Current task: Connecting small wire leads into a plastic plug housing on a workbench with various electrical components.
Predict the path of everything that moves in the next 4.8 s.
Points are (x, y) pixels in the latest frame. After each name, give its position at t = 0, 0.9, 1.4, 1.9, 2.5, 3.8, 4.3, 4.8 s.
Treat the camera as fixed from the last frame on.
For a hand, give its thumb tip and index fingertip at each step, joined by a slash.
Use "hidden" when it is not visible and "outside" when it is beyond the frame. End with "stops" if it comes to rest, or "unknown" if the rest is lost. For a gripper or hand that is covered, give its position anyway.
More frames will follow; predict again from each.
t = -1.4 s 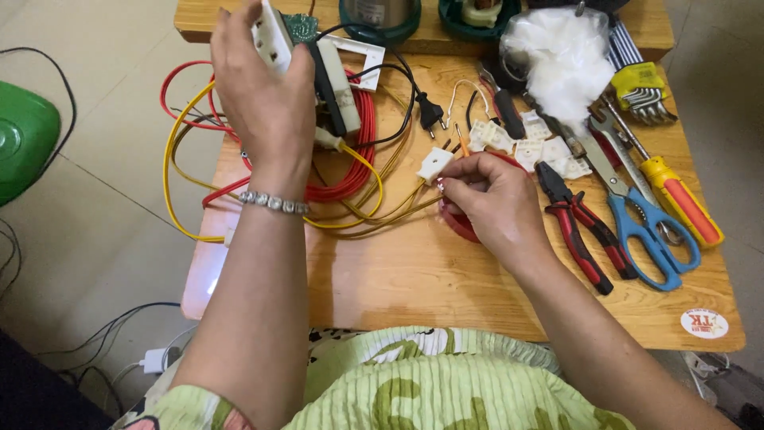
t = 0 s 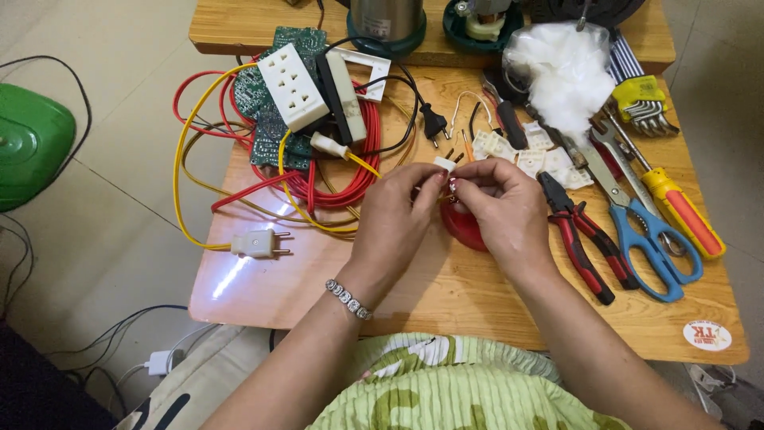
tan two-core wire: (346, 229) (322, 224) (361, 225) stops
small white plastic plug housing: (449, 183) (453, 179) (477, 170) (534, 160) stops
left hand: (444, 178)/(449, 172) (455, 199)/(451, 187) (451, 165)/(454, 161) (446, 168)/(448, 159) (441, 170)/(444, 159) (433, 165)/(442, 156) (437, 167)/(448, 157) (439, 168)/(447, 159)
right hand: (460, 186)/(460, 172) (457, 178)/(462, 168) (479, 175)/(478, 170) (551, 160)/(552, 147) (542, 161)/(548, 148) (479, 195)/(479, 183) (478, 198)/(477, 184) (481, 200)/(486, 190)

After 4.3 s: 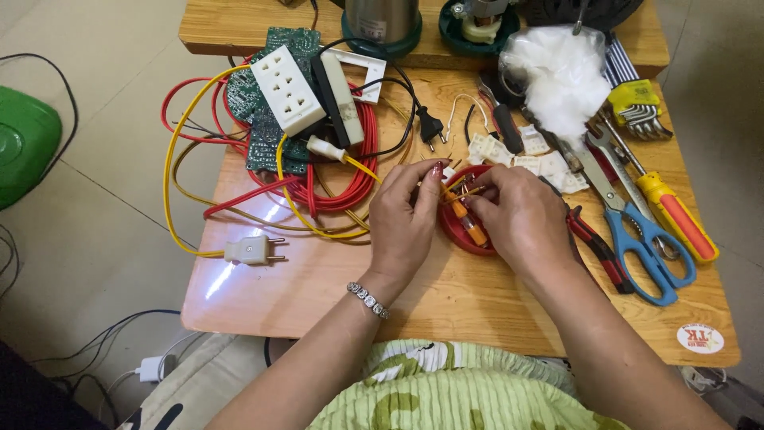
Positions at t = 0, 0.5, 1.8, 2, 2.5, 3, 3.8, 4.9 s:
tan two-core wire: (355, 229) (354, 231) (355, 228) (354, 229) (418, 219) (425, 236) (426, 239) (418, 250)
small brass plug pin: hidden (471, 190) (479, 168) (475, 167) (486, 179) (455, 166) (454, 174) (417, 147)
left hand: (434, 170)/(445, 160) (436, 171)/(444, 163) (453, 171)/(463, 156) (463, 168)/(465, 155) (439, 147)/(442, 152) (455, 157)/(451, 161) (458, 163)/(455, 167) (421, 154)/(420, 146)
right hand: (475, 201)/(474, 187) (478, 203)/(482, 192) (468, 179)/(467, 159) (465, 178)/(467, 163) (486, 188)/(491, 177) (465, 165)/(462, 175) (463, 185)/(462, 178) (464, 244)/(464, 223)

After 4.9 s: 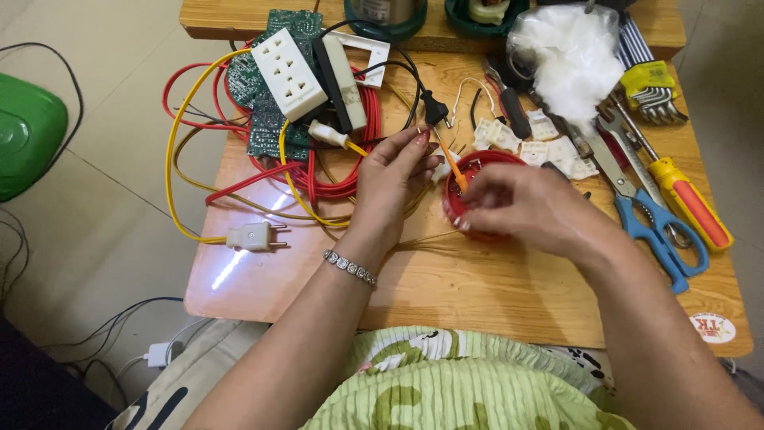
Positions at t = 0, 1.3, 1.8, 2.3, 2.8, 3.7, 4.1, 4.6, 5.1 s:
tan two-core wire: (420, 236) (415, 216) (426, 217) (419, 212) (417, 217) (422, 214) (416, 204) (433, 162) (446, 226)
small brass plug pin: (420, 131) (426, 139) (431, 146) hidden hidden (431, 166) (425, 145) (424, 137) (445, 129)
left hand: (425, 137)/(424, 130) (423, 131)/(426, 125) (429, 137)/(427, 135) (416, 156)/(434, 139) (439, 158)/(440, 158) (433, 151)/(439, 155) (427, 133)/(429, 142) (419, 125)/(425, 133) (445, 135)/(436, 136)
right hand: (467, 229)/(467, 208) (429, 176)/(430, 172) (436, 175)/(439, 173) (445, 169)/(443, 166) (442, 174)/(440, 173) (434, 177)/(430, 177) (444, 191)/(439, 174) (437, 183)/(444, 162) (468, 163)/(462, 163)

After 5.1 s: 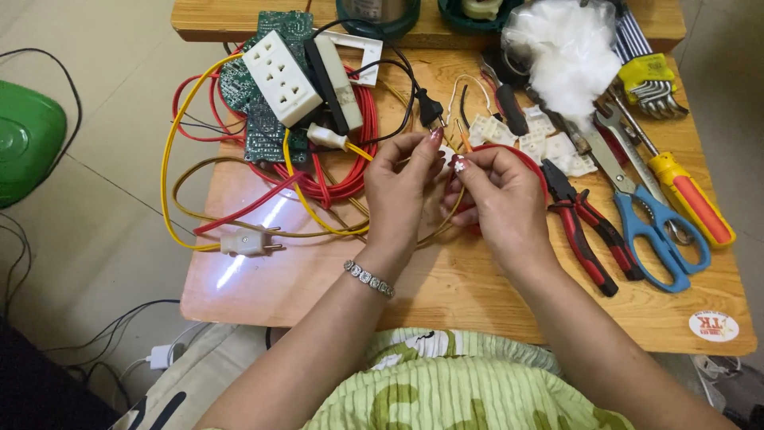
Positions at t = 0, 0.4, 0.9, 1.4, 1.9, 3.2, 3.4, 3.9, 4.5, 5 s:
tan two-core wire: (442, 227) (441, 233) (443, 229) (438, 237) stops
small brass plug pin: (439, 129) (439, 132) (438, 135) (433, 141) (442, 147) (439, 149) (436, 150) (434, 150) (431, 150) (430, 135)
right hand: (463, 164)/(458, 164) (453, 169)/(454, 168) (451, 171)/(452, 170) (451, 174)/(449, 173) (456, 174)/(450, 175) (457, 175)/(449, 179) (457, 175)/(449, 179) (456, 175)/(445, 184) (451, 176)/(443, 177) (455, 168)/(453, 174)

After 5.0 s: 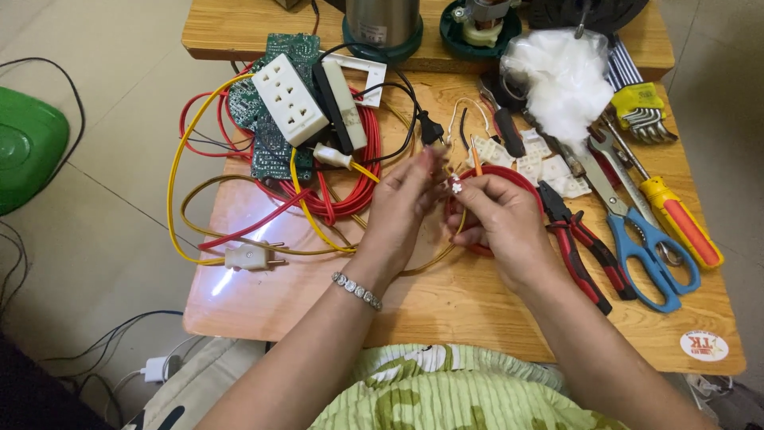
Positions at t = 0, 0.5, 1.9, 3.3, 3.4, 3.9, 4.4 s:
small brass plug pin: (432, 154) (431, 140) (438, 152) (442, 145) (443, 146) (450, 151) (441, 155)
left hand: (430, 150)/(445, 150) (422, 139)/(422, 131) (438, 138)/(435, 145) (442, 150)/(452, 148) (444, 152)/(452, 150) (449, 155)/(454, 157) (436, 157)/(441, 157)

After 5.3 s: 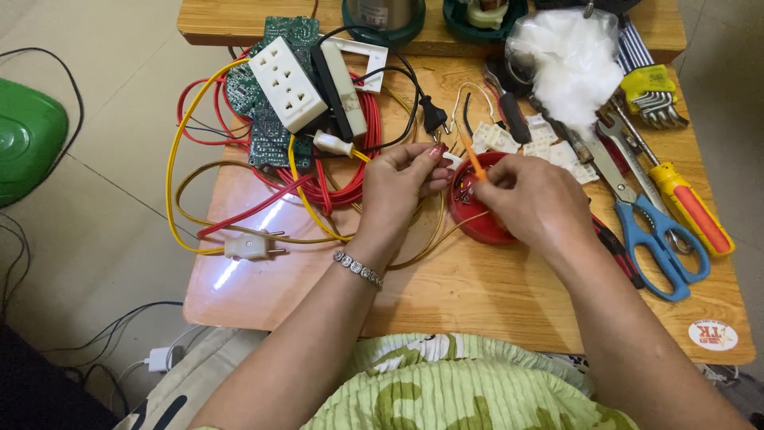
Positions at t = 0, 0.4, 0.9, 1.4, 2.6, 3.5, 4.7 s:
small brass plug pin: (438, 143) (436, 145) (434, 148) (438, 151) (445, 159) stops
orange tester screwdriver: (476, 165) (480, 150) (493, 163) (492, 165) (502, 174) (497, 173) (496, 175)
right hand: (476, 186)/(488, 184) (491, 173)/(481, 152) (526, 168)/(520, 166) (519, 171)/(514, 163) (537, 162)/(543, 189) (527, 172)/(521, 197) (524, 173)/(512, 182)

